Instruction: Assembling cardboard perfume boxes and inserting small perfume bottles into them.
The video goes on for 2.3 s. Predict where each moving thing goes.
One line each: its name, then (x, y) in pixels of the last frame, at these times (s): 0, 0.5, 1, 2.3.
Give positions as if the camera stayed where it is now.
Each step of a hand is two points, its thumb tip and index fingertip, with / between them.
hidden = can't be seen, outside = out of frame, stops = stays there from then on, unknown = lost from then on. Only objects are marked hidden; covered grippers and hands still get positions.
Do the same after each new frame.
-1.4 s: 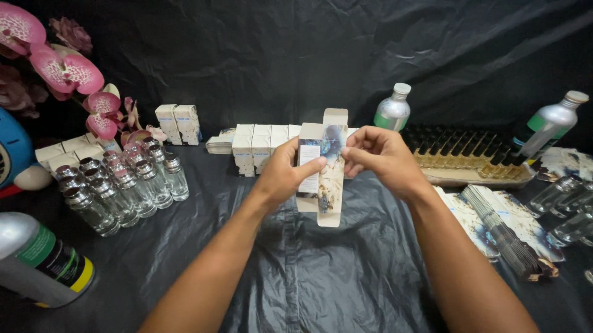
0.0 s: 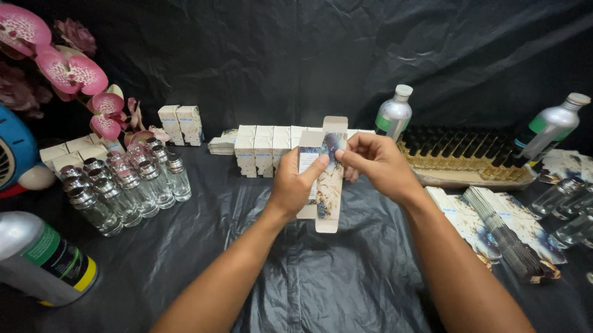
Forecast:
printed cardboard perfume box: (323, 175) (320, 172) (318, 172) (347, 178)
left hand: (327, 153)/(326, 162) (321, 151)/(320, 160) (319, 149)/(319, 158) (354, 197)/(342, 165)
right hand: (335, 155)/(340, 158) (330, 170)/(335, 171) (329, 190)/(333, 183) (364, 121)/(356, 137)

